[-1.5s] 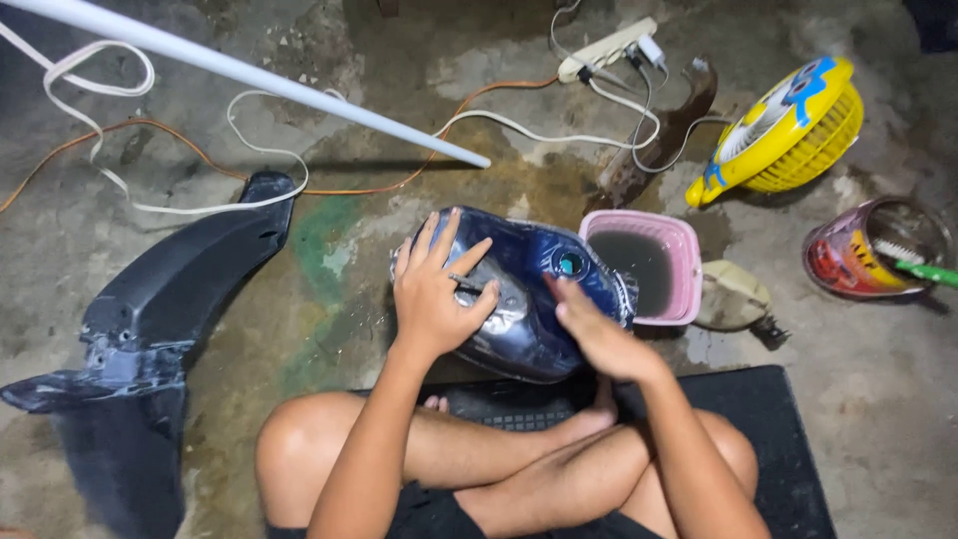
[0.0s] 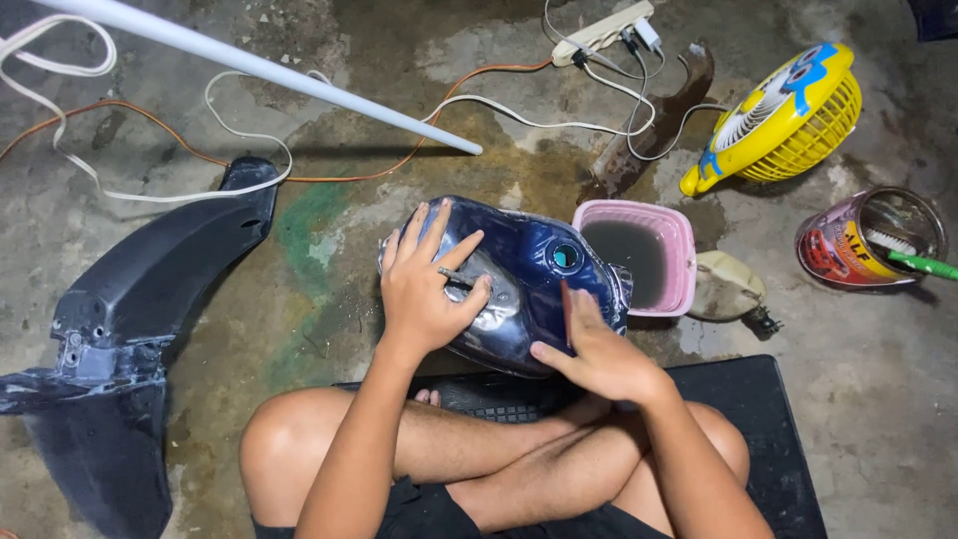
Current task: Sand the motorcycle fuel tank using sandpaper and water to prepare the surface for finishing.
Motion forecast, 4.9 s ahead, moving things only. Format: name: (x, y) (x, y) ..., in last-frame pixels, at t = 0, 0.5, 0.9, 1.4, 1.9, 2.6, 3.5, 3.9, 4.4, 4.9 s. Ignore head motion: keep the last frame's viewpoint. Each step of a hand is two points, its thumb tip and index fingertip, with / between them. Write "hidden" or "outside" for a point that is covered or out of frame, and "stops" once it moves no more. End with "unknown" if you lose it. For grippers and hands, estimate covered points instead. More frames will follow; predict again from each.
reddish-brown sandpaper pad: (567, 310) (559, 312) (543, 333) (533, 320) (535, 307) (541, 297) (555, 310) (539, 326) (535, 331) (538, 317)
right hand: (531, 352)/(569, 293) (529, 349)/(564, 296) (526, 384)/(531, 309) (539, 370)/(527, 301) (533, 346)/(539, 288) (537, 327)/(542, 274) (530, 331)/(560, 295) (523, 363)/(531, 295) (524, 374)/(523, 302) (526, 354)/(540, 291)

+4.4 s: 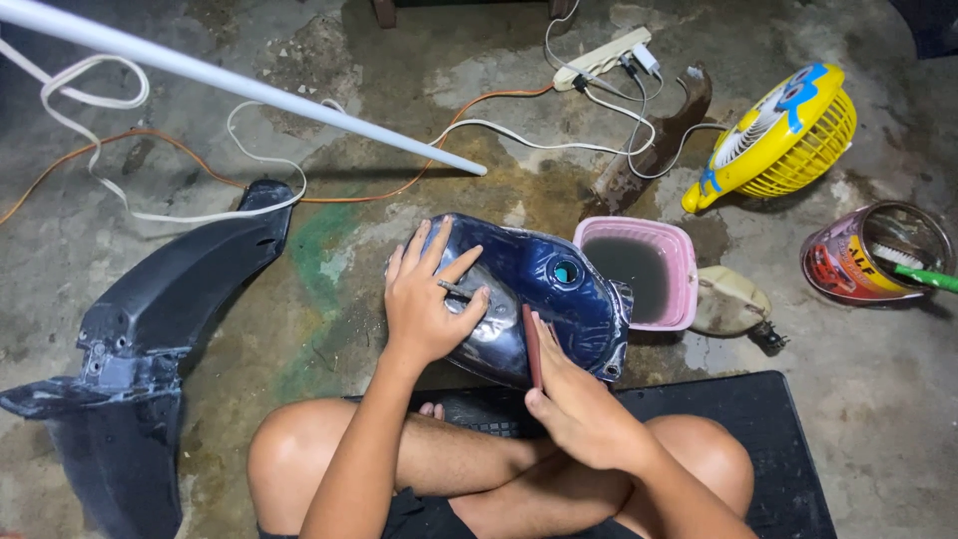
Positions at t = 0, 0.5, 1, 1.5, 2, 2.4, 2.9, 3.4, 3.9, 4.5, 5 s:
reddish-brown sandpaper pad: (531, 344) (537, 332) (544, 314) (544, 317) (543, 316) (535, 334) (539, 331) (551, 322) (536, 317) (548, 322) (546, 324)
right hand: (520, 386)/(520, 316) (524, 367)/(538, 306) (531, 337)/(547, 293) (533, 341)/(546, 302) (527, 336)/(544, 290) (526, 364)/(535, 307) (533, 357)/(545, 308) (529, 340)/(554, 297) (535, 346)/(539, 299) (528, 342)/(553, 301) (516, 350)/(551, 297)

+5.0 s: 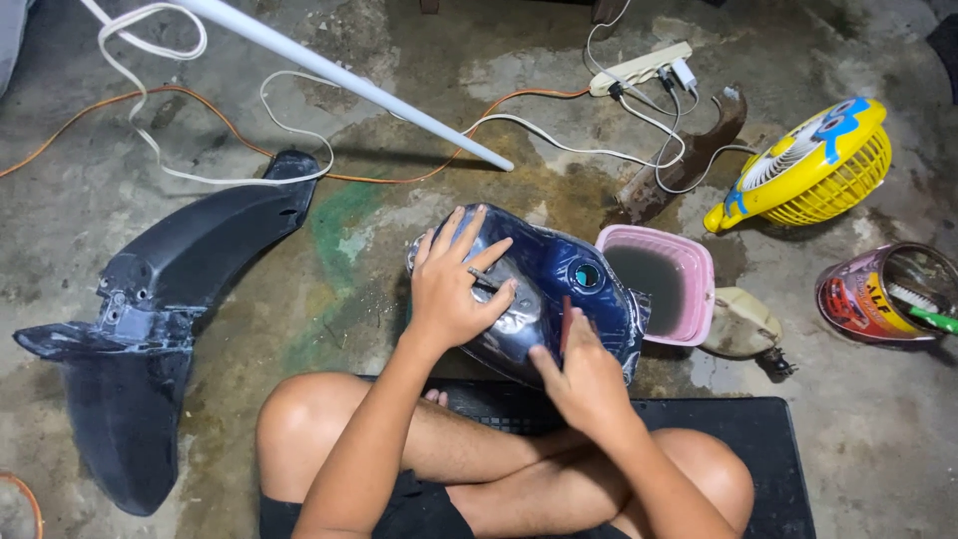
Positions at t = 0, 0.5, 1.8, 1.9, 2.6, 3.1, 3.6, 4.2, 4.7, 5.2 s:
reddish-brown sandpaper pad: (566, 323) (555, 305) (573, 326) (571, 334) (572, 320) (557, 323) (561, 339) (566, 335) (578, 331) (590, 316)
right hand: (534, 346)/(573, 297) (538, 337)/(555, 279) (549, 339)/(582, 312) (547, 349)/(576, 315) (550, 333)/(577, 306) (558, 344)/(561, 302) (546, 368)/(552, 312) (542, 351)/(562, 317) (557, 334)/(580, 324) (570, 316)/(597, 311)

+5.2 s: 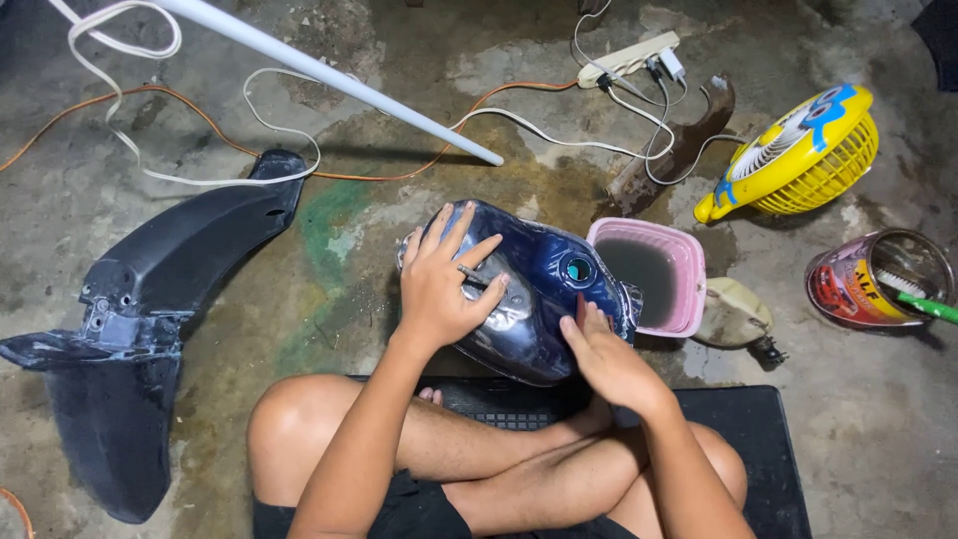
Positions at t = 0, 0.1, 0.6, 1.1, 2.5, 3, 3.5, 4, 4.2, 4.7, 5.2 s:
reddish-brown sandpaper pad: (581, 311) (562, 325) (584, 318) (557, 330) (566, 329) (581, 318) (563, 317) (557, 314) (570, 326) (549, 297) (539, 298)
right hand: (560, 312)/(587, 307) (551, 348)/(565, 309) (561, 323)/(588, 303) (552, 352)/(557, 307) (543, 341)/(565, 319) (553, 329)/(583, 310) (529, 357)/(561, 303) (523, 363)/(552, 291) (531, 357)/(568, 313) (529, 331)/(542, 274) (551, 321)/(534, 276)

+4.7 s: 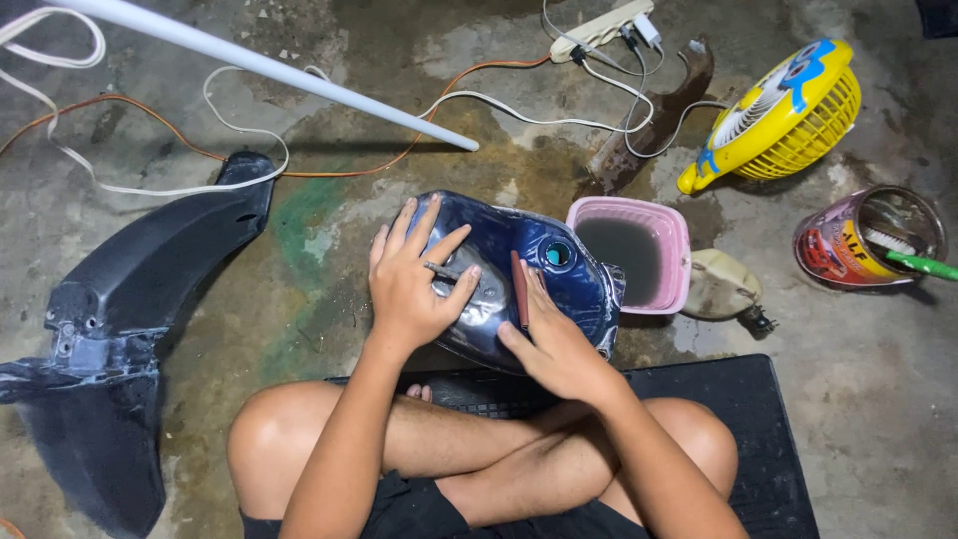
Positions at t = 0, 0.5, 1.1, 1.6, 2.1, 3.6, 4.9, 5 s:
reddish-brown sandpaper pad: (519, 289) (509, 292) (507, 268) (508, 262) (505, 271) (496, 262) stops
right hand: (500, 326)/(513, 266) (520, 315)/(504, 269) (527, 254)/(490, 267) (514, 268)/(495, 255) (508, 295)/(495, 251) (515, 275)/(487, 255) (537, 268)/(494, 253) (536, 269)/(495, 253)

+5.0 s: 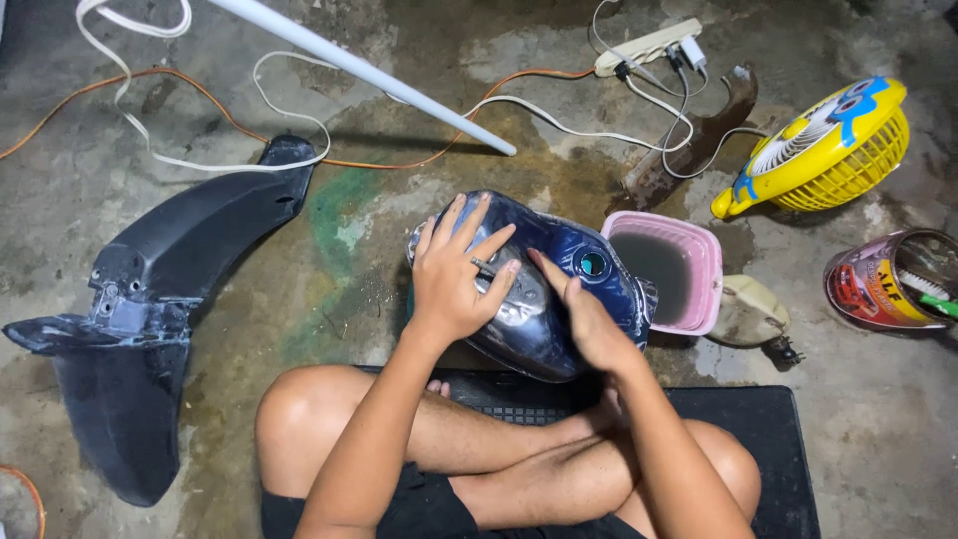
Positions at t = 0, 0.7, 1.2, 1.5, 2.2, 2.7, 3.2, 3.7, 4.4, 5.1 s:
right hand: (578, 273)/(533, 254) (589, 278)/(538, 253) (587, 304)/(525, 261) (587, 308)/(532, 262) (569, 284)/(544, 259) (570, 294)/(540, 260) (569, 323)/(539, 269) (581, 283)/(542, 262) (572, 285)/(536, 262) (584, 266)/(541, 254)

